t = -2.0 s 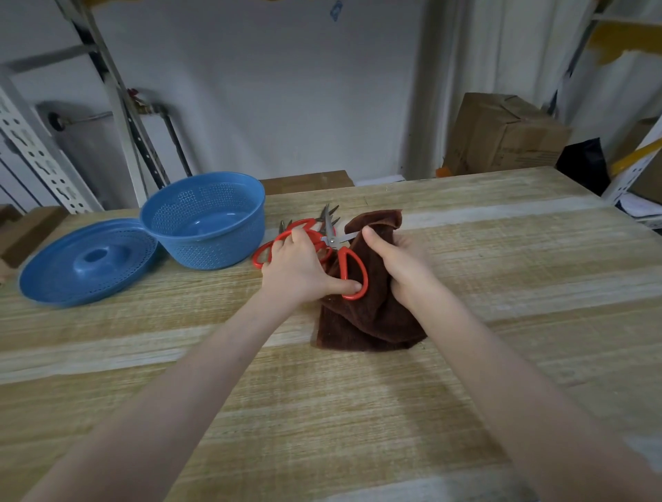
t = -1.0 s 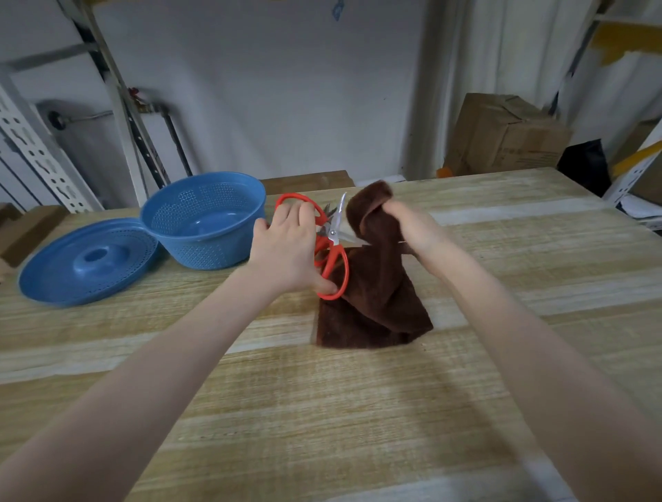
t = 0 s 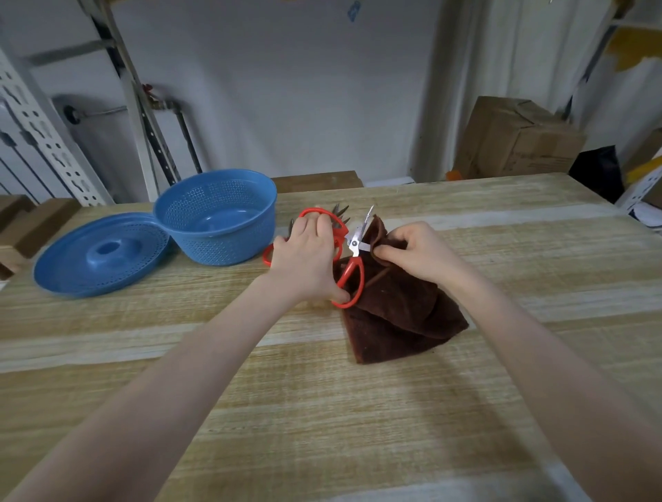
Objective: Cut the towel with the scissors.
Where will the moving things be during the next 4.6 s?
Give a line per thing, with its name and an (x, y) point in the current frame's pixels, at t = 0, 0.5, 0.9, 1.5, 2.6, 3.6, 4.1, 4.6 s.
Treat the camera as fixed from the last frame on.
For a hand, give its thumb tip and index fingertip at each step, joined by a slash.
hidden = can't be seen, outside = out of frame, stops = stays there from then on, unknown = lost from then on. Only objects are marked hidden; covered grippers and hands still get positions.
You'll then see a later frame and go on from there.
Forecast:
red-handled scissors: (352, 250) (358, 254) (360, 252) (356, 221) (343, 223) (336, 233) (333, 220) (335, 225)
brown towel: (398, 302) (398, 305) (407, 308) (395, 301) (398, 290) (401, 283) (391, 291) (393, 292)
left hand: (349, 298)/(326, 220) (352, 285)/(331, 228) (365, 279)/(340, 228) (364, 243)/(359, 255) (357, 255)/(356, 262) (347, 255)/(346, 260) (354, 253)/(354, 258) (358, 259)/(358, 265)
right hand: (373, 247)/(376, 254) (369, 251)/(376, 261) (387, 255)/(390, 267) (382, 245)/(377, 253) (351, 244)/(365, 248) (371, 223)/(373, 227) (354, 227)/(359, 232) (349, 241)/(363, 254)

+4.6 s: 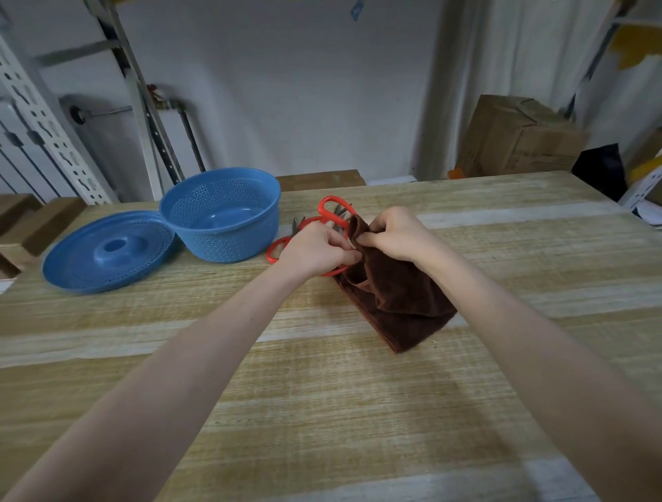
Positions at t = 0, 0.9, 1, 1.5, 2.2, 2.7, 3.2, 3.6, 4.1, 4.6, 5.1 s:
red-handled scissors: (339, 221) (347, 228) (343, 225) (343, 226) (323, 225) (329, 231) (329, 223) (332, 221) (350, 216) (362, 217) (362, 224)
brown towel: (396, 288) (389, 286) (389, 290) (397, 288) (381, 285) (395, 258) (394, 273) stops
left hand: (362, 256)/(362, 261) (357, 256)/(357, 262) (357, 256)/(356, 262) (363, 257)/(362, 262) (348, 247)/(341, 250) (346, 249)/(337, 249) (350, 249)/(349, 252) (353, 249)/(348, 254) (361, 249)/(349, 237) (358, 251)/(361, 211) (355, 251)/(361, 214)
right hand: (352, 238)/(366, 250) (369, 212)/(375, 238) (359, 221)/(367, 231) (349, 242)/(355, 246) (360, 251)/(381, 234) (425, 194)/(423, 206) (349, 210)/(344, 220) (353, 230)/(355, 237) (368, 233)/(363, 245) (363, 233)/(360, 243) (379, 236)/(366, 243)

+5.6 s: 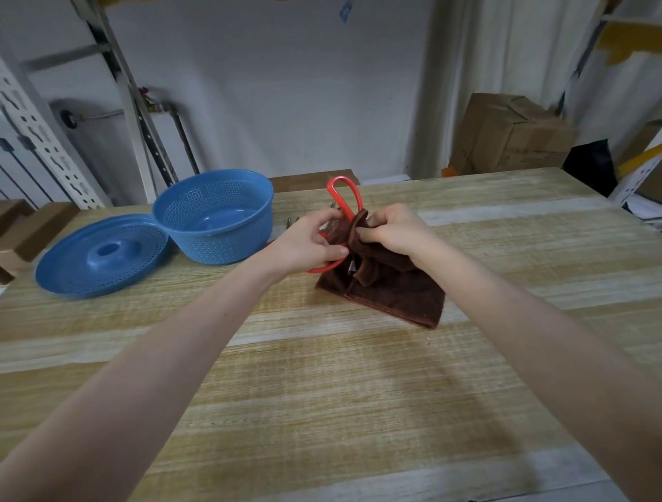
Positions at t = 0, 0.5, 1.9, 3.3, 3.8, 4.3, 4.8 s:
red-handled scissors: (348, 213) (349, 225) (342, 226) (345, 228) (345, 217) (348, 230) (346, 222)
left hand: (347, 248)/(349, 213) (345, 249)/(349, 217) (340, 251)/(349, 222) (343, 257)/(350, 224) (352, 252)/(360, 226) (345, 249)/(355, 217) (345, 249)/(355, 218)
right hand: (349, 232)/(354, 235) (363, 222)/(359, 230) (355, 241)/(349, 241) (350, 240)/(350, 247) (350, 230)/(351, 237) (373, 213)/(374, 228) (346, 242)/(358, 250)

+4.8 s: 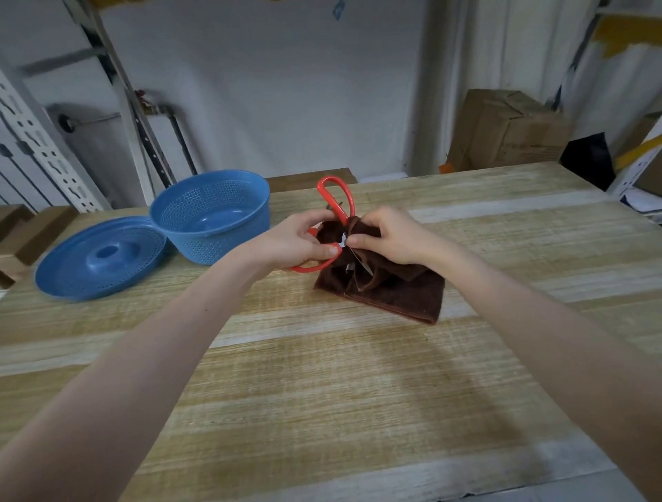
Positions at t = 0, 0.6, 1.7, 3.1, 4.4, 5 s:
red-handled scissors: (341, 220) (338, 224) (347, 227) (338, 219) (337, 215) (330, 229)
brown towel: (385, 275) (382, 262) (385, 268) stops
left hand: (340, 247)/(350, 216) (334, 244)/(346, 215) (343, 245)/(352, 213) (340, 246)/(347, 216) (340, 245)/(350, 218) (327, 252)/(342, 220)
right hand: (342, 240)/(353, 247) (359, 204)/(365, 232) (361, 225)/(361, 233) (339, 222)/(349, 235) (337, 231)/(346, 238) (356, 203)/(360, 230)

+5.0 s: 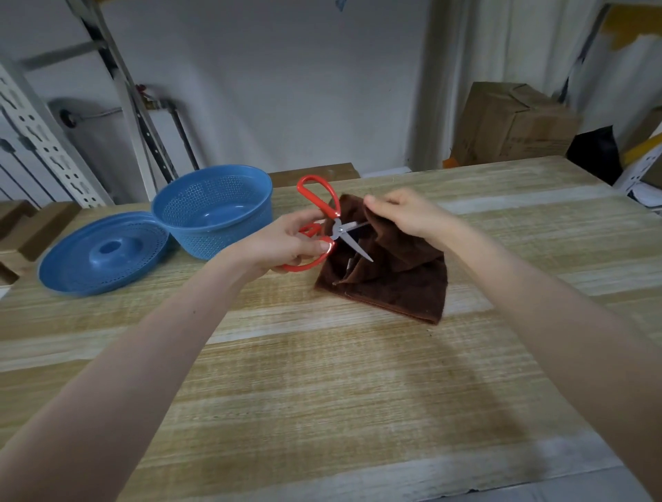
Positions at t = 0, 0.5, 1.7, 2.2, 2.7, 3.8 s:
red-handled scissors: (334, 224) (331, 222) (335, 224) (326, 223) (319, 224) (331, 208)
left hand: (331, 247)/(346, 215) (326, 246)/(340, 211) (329, 248)/(345, 215) (321, 245)/(337, 213) (315, 246)/(332, 218) (338, 245)/(349, 218)
right hand: (360, 197)/(364, 225) (353, 222)/(349, 227) (359, 222)/(353, 226) (359, 218)/(354, 226) (386, 196)/(384, 214) (335, 233)/(340, 235)

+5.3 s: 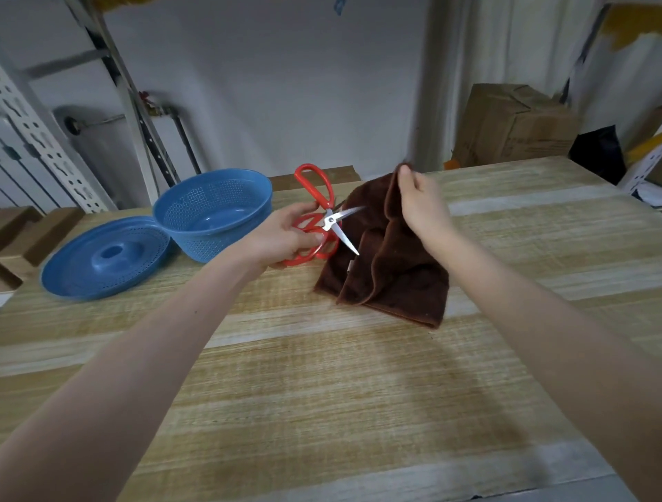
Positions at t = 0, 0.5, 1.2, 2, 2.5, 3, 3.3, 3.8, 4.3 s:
red-handled scissors: (327, 216) (330, 198) (331, 221) (320, 201) (328, 201) (328, 200) (329, 194) (323, 196) (324, 205)
brown towel: (386, 255) (370, 273) (383, 278) (376, 273) (378, 269) (377, 269) (374, 269) (365, 269) (373, 274)
left hand: (324, 237)/(325, 203) (330, 225)/(326, 191) (327, 237)/(334, 211) (330, 228)/(332, 199) (333, 232)/(343, 201) (336, 232)/(349, 203) (334, 225)/(343, 194) (324, 217)/(321, 183) (326, 224)/(330, 192)
right hand: (402, 163)/(387, 193) (333, 210)/(331, 229) (355, 235)/(364, 252) (331, 201)/(352, 203) (341, 199)/(358, 222) (340, 198)/(352, 219) (346, 187)/(346, 213) (363, 180)/(346, 206) (339, 212)/(346, 229)

